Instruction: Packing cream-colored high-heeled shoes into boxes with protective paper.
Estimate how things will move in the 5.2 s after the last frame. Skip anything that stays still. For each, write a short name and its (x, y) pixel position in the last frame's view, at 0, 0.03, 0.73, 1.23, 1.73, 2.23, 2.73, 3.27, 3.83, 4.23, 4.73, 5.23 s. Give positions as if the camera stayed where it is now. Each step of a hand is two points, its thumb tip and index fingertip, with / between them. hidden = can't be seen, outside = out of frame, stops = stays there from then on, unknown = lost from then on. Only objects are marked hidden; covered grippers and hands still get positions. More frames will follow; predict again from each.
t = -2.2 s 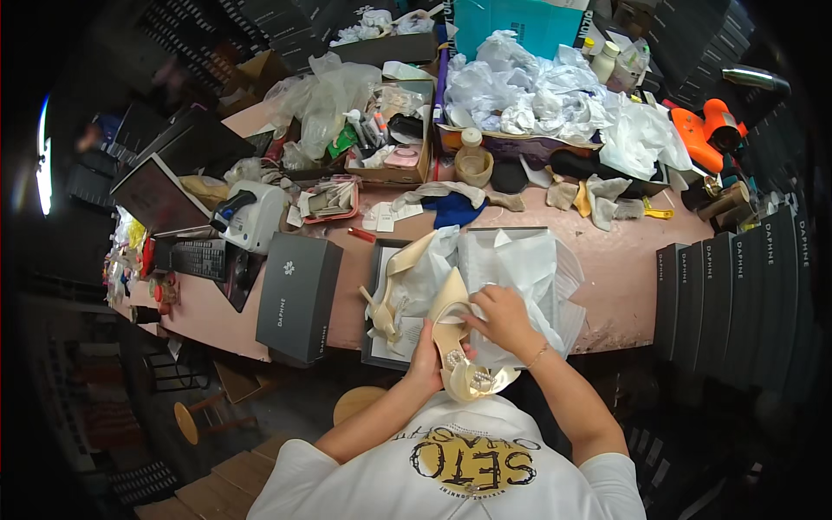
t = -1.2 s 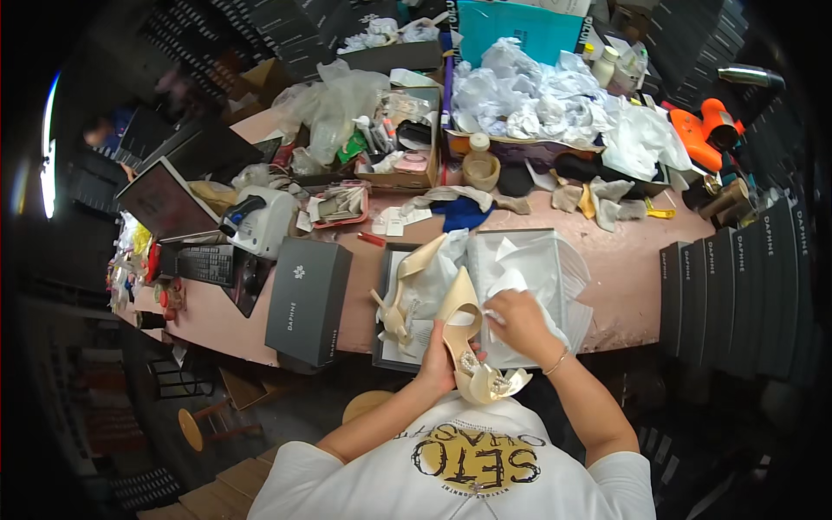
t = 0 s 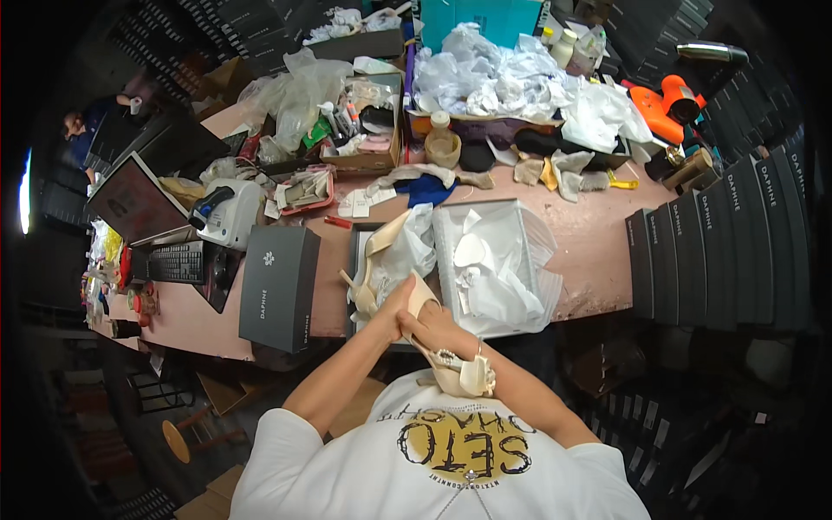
cream high-heeled shoe with bow: (437, 346) (438, 344) (453, 340) (449, 319) (437, 314) (421, 322) (443, 321) (448, 321) (433, 320) (453, 321) (479, 318) (483, 283)
white toe-shaped shoe insert: (473, 252) (473, 252) (473, 252) (473, 252) (473, 252) (469, 251) (443, 298) (447, 299) (434, 301) hidden hidden hidden
crumpled white paper wad: (467, 278) (467, 278) (467, 278) (467, 278) (467, 278) (467, 278) (467, 278) (467, 278) (471, 259) (455, 297) hidden hidden
left hand: (410, 270)/(430, 281) (411, 271)/(429, 283) (439, 264)/(455, 271) (426, 281)/(455, 283) (410, 296)/(446, 294) (406, 305)/(430, 316) (435, 305)/(451, 309) (432, 305)/(457, 309) (417, 308)/(442, 313) (444, 300)/(463, 303) (473, 299)/(493, 309) (368, 279)/(359, 254)
right hand: (404, 322)/(406, 314) (402, 325)/(404, 318) (431, 301)/(447, 294) (436, 281)/(450, 276) (433, 323)/(434, 288) (465, 272)/(463, 259) (450, 316)/(445, 296) (456, 301)/(448, 286) (465, 271)/(471, 255) (465, 312)/(455, 296) (483, 290)/(496, 252) (494, 268)/(483, 246)

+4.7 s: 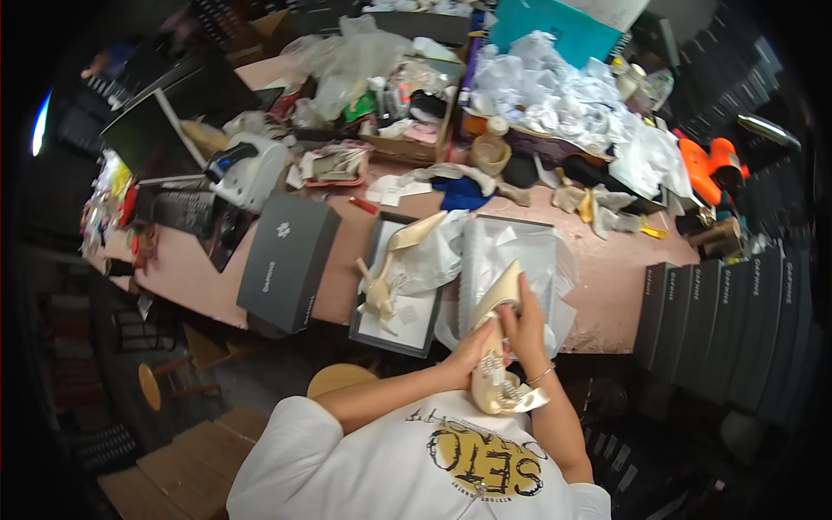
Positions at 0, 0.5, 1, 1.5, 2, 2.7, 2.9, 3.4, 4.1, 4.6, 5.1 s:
cream high-heeled shoe with bow: (494, 341) (499, 304) (493, 295) (556, 257) (517, 310) (507, 307) (504, 308) (558, 310) (605, 270) stops
cream high-heeled shoe with bow: (393, 260) (392, 259) (429, 279) (420, 234) (468, 294) (466, 289) (458, 295) (474, 303) (478, 324) (544, 375) (482, 370)
white translucent shoe bag: (432, 255) (432, 255) (432, 255) (432, 255) (432, 255) (432, 255) (432, 255) (432, 255) (432, 255) (461, 242) (482, 290)
left hand: (490, 317)/(506, 331) (384, 270)/(379, 243) (413, 302)/(429, 280) (420, 274)/(428, 260) (456, 326)/(462, 316) (452, 316)/(457, 308) (452, 299)/(461, 299) (469, 287)/(479, 295) (487, 372)/(494, 361) (461, 208)/(453, 200) (422, 317)/(426, 294)
right hand: (501, 310)/(523, 275) (514, 288)/(508, 264) (490, 323)/(478, 307) (542, 283)/(536, 288) (500, 344)/(493, 340) (487, 342)/(482, 335) (496, 319)/(490, 321) (560, 305)/(556, 296) (507, 389)/(489, 347) (545, 430)/(521, 367) (501, 367)/(484, 324)

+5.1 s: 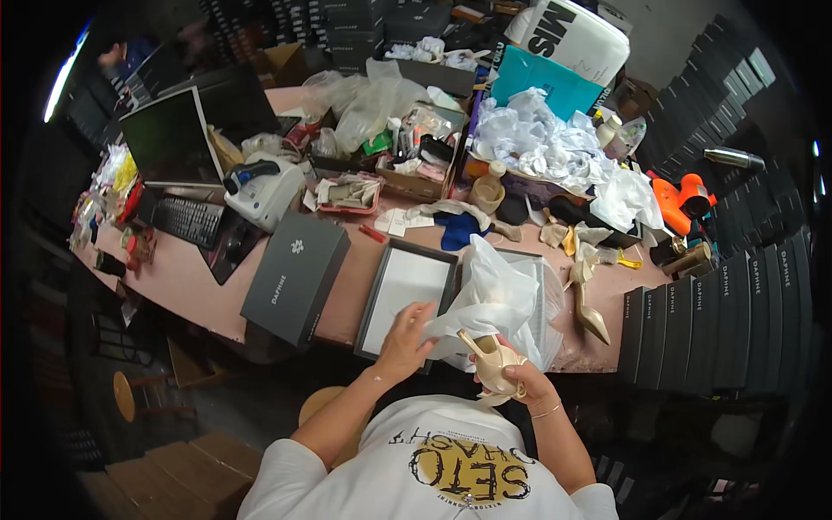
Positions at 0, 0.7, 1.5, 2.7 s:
cream high-heeled shoe with bow: (585, 295) (585, 295) (585, 295) (493, 333)
cream high-heeled shoe with bow: (494, 364) (544, 381) hidden (614, 259)
white translucent shoe bag: (487, 299) (557, 307) (642, 319) (610, 306)
left hand: (428, 331)/(434, 308) (521, 362)/(539, 355) (532, 345)/(536, 320) (486, 287)/(509, 297)
right hand: (506, 368)/(485, 335) (540, 366)/(524, 350) (604, 345)/(599, 338) (511, 351)/(520, 325)

